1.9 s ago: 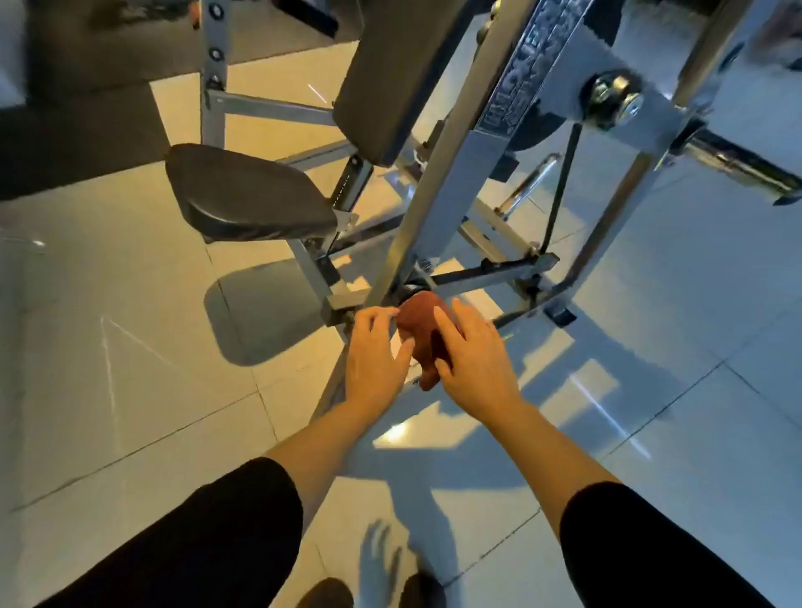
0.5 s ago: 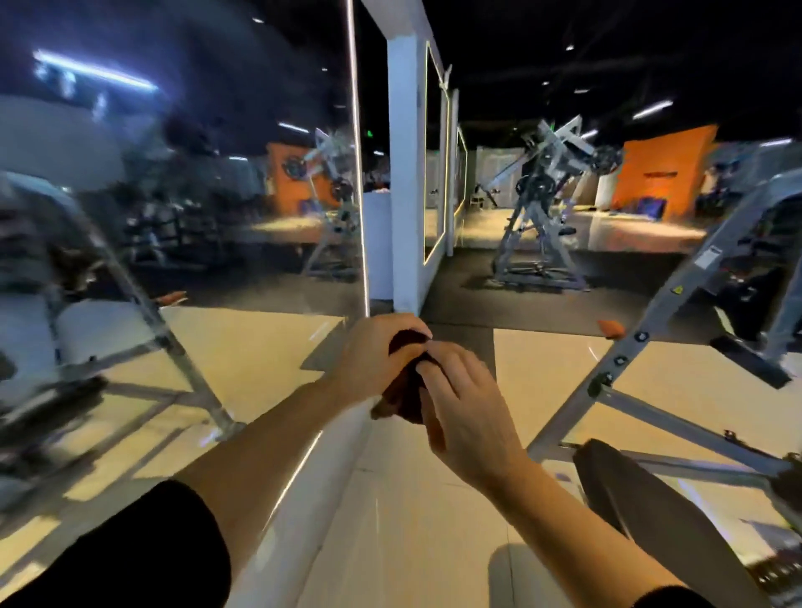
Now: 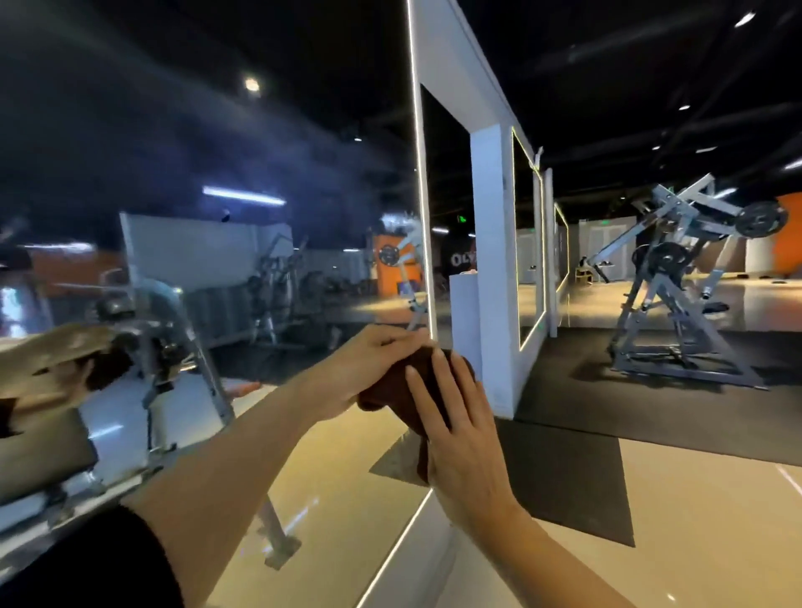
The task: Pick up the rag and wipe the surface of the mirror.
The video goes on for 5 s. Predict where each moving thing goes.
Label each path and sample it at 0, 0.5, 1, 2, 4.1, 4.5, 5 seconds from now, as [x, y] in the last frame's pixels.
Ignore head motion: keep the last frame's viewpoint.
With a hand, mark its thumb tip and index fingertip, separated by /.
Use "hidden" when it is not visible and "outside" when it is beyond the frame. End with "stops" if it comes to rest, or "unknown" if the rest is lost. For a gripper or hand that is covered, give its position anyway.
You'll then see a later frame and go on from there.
dark reddish-brown rag: [407, 391] [435, 304] [442, 271] [416, 186] [411, 185] [411, 196] [409, 197]
left hand: [429, 333]/[441, 351] [425, 286]/[437, 275] [424, 248]/[424, 234] [396, 205]/[397, 180] [399, 220]/[398, 193] stops
right hand: [416, 448]/[415, 362] [441, 291]/[435, 279] [445, 268]/[445, 263] [414, 191]/[411, 178] [407, 185]/[409, 173] [411, 199]/[410, 184] unknown

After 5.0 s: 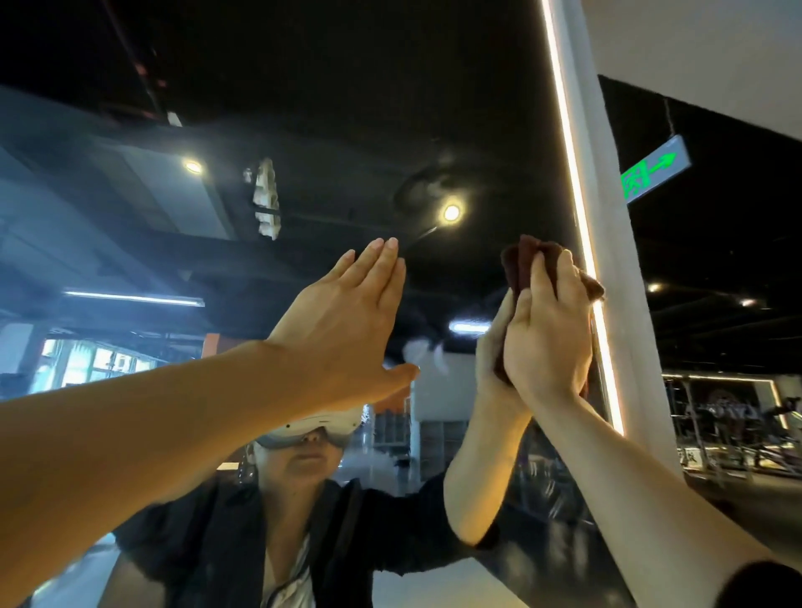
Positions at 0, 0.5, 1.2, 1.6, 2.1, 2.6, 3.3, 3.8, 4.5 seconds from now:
dark reddish-brown rag: [509, 259] [487, 264] [454, 274] [430, 311] [577, 470] [570, 346] [543, 365] [545, 450] [564, 379]
left hand: [426, 352]/[406, 239] [358, 341]/[334, 224] [336, 393]/[325, 268] [423, 431]/[404, 313] [525, 554]/[458, 413] [510, 569]/[459, 409] [470, 563]/[446, 419] outside/[413, 526] [411, 564]/[381, 458]

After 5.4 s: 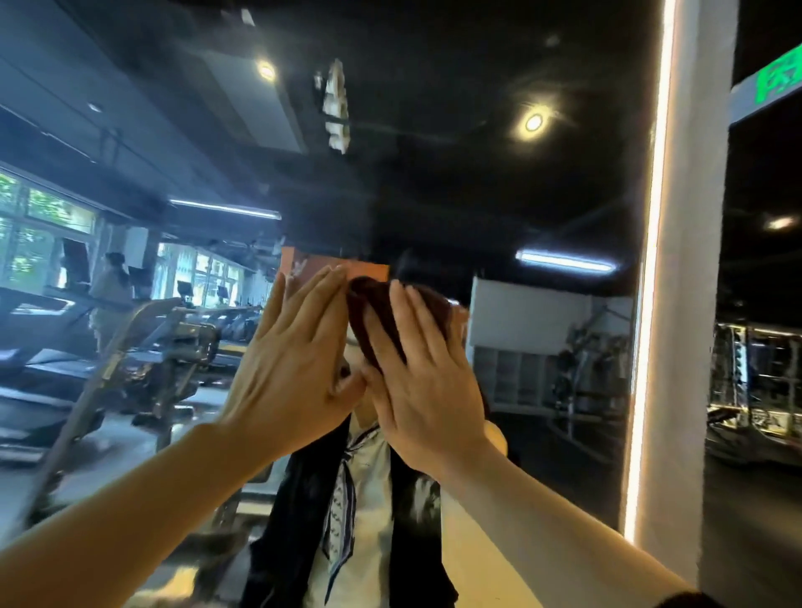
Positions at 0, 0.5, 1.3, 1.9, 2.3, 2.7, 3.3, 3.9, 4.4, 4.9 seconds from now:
dark reddish-brown rag: [399, 321] [398, 313] [484, 444] [496, 484] [430, 538] [454, 487] [471, 541] [572, 561] [568, 544] outside
left hand: [371, 365]/[351, 284] [345, 459]/[325, 336] [347, 579]/[338, 443] outside/[342, 479] outside/[350, 507] outside/[365, 544] outside/[372, 547] outside/[421, 564] outside/[417, 571] outside
right hand: [367, 361]/[370, 305] [369, 348]/[374, 295] [470, 476]/[463, 420] [469, 511]/[485, 454] [400, 577]/[398, 514] [415, 518]/[427, 461] [435, 580]/[446, 519] [534, 581]/[557, 531] [532, 563]/[564, 519] outside

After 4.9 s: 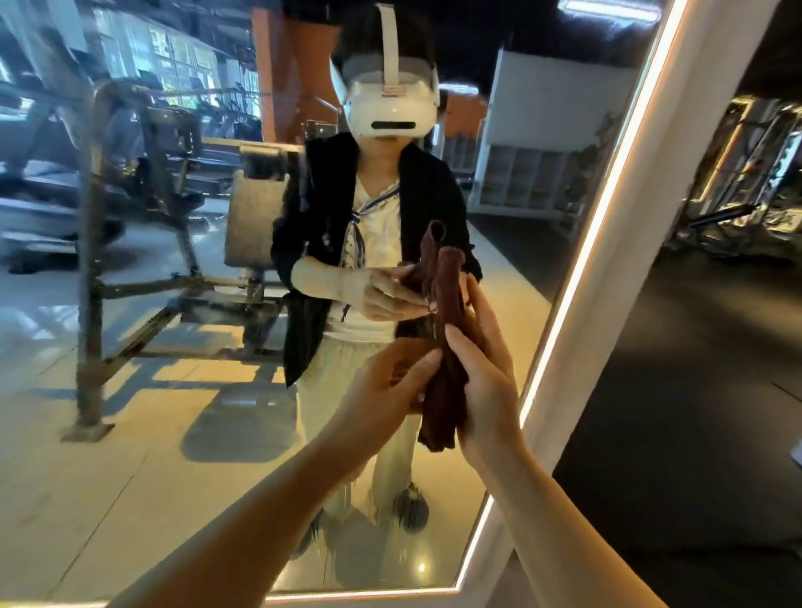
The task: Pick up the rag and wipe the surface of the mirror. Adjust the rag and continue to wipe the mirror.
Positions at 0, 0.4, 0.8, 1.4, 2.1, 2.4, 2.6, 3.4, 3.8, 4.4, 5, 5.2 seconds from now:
dark reddish-brown rag: [445, 357] [523, 410] [518, 432] [544, 410] [516, 427] [457, 361] [536, 398] [526, 261] [582, 162] [549, 204] [472, 209] [411, 353]
left hand: [439, 366]/[446, 355] [489, 404]/[493, 404] [517, 380]/[533, 396] [461, 347]/[486, 342] [462, 323]/[500, 377] [473, 334]/[479, 311] [543, 456]/[559, 425] [406, 298]/[395, 188] [406, 293]/[394, 187] [367, 339]/[345, 245] [362, 354]/[340, 261] [361, 356]/[336, 259]
right hand: [448, 331]/[452, 285] [560, 376]/[539, 357] [545, 398]/[541, 393] [677, 401]/[641, 373] [571, 318]/[551, 352] [550, 363]/[526, 375] [584, 336]/[513, 347] [478, 283]/[512, 248] [536, 177]/[591, 134] [508, 211]/[553, 184] [432, 225]/[469, 196] [385, 380]/[381, 349]

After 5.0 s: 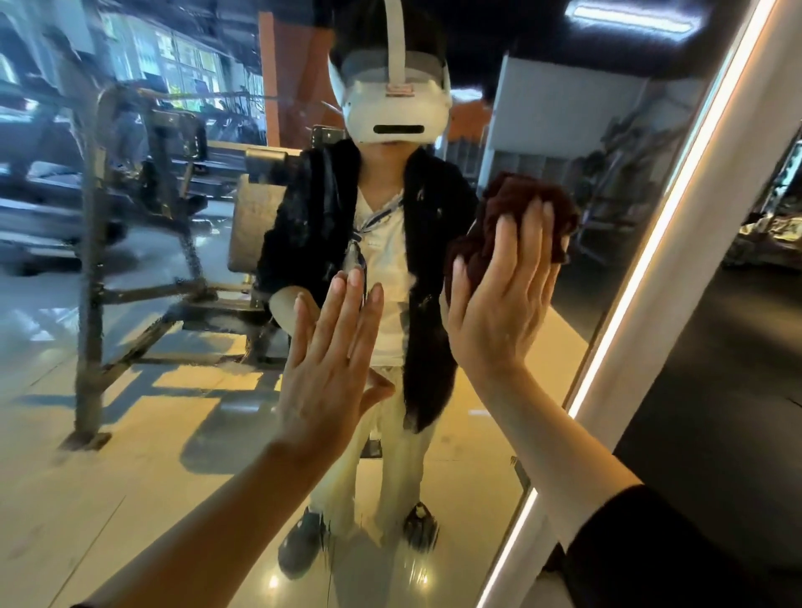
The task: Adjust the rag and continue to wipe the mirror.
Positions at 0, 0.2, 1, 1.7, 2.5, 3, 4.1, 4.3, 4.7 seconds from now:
dark reddish-brown rag: [516, 232] [437, 382] [461, 203] [533, 196] [531, 402] [501, 424] [435, 276] [297, 317] [345, 218]
left hand: [385, 384]/[365, 285] [384, 387]/[362, 284] [338, 359]/[299, 260] [381, 352]/[379, 262] [427, 429]/[453, 346] [303, 480]/[302, 383] [234, 400]/[209, 310] [237, 377]/[205, 282] [227, 354]/[200, 268]
right hand: [470, 249]/[513, 218] [407, 410]/[405, 379] [422, 230]/[449, 187] [484, 221]/[522, 178] [494, 430]/[511, 395] [471, 431]/[500, 409] [397, 275]/[450, 252] [269, 357]/[270, 313] [299, 249]/[321, 200]

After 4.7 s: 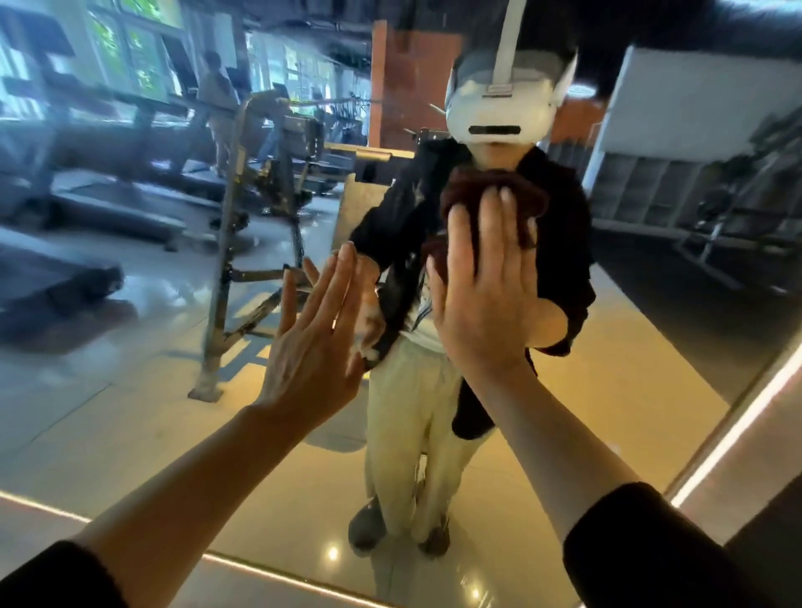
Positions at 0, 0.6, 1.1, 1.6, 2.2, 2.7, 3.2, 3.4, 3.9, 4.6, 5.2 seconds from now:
dark reddish-brown rag: [491, 219] [425, 237] [413, 116] [474, 34] outside outside outside outside outside outside outside
left hand: [360, 336]/[353, 258] [348, 347]/[351, 260] [306, 175]/[298, 46] [308, 167]/[299, 45] outside outside outside outside outside outside outside
right hand: [441, 247]/[472, 202] [384, 269]/[403, 220] [359, 150]/[400, 93] [415, 73]/[468, 16] [365, 7]/outside outside outside outside outside outside outside

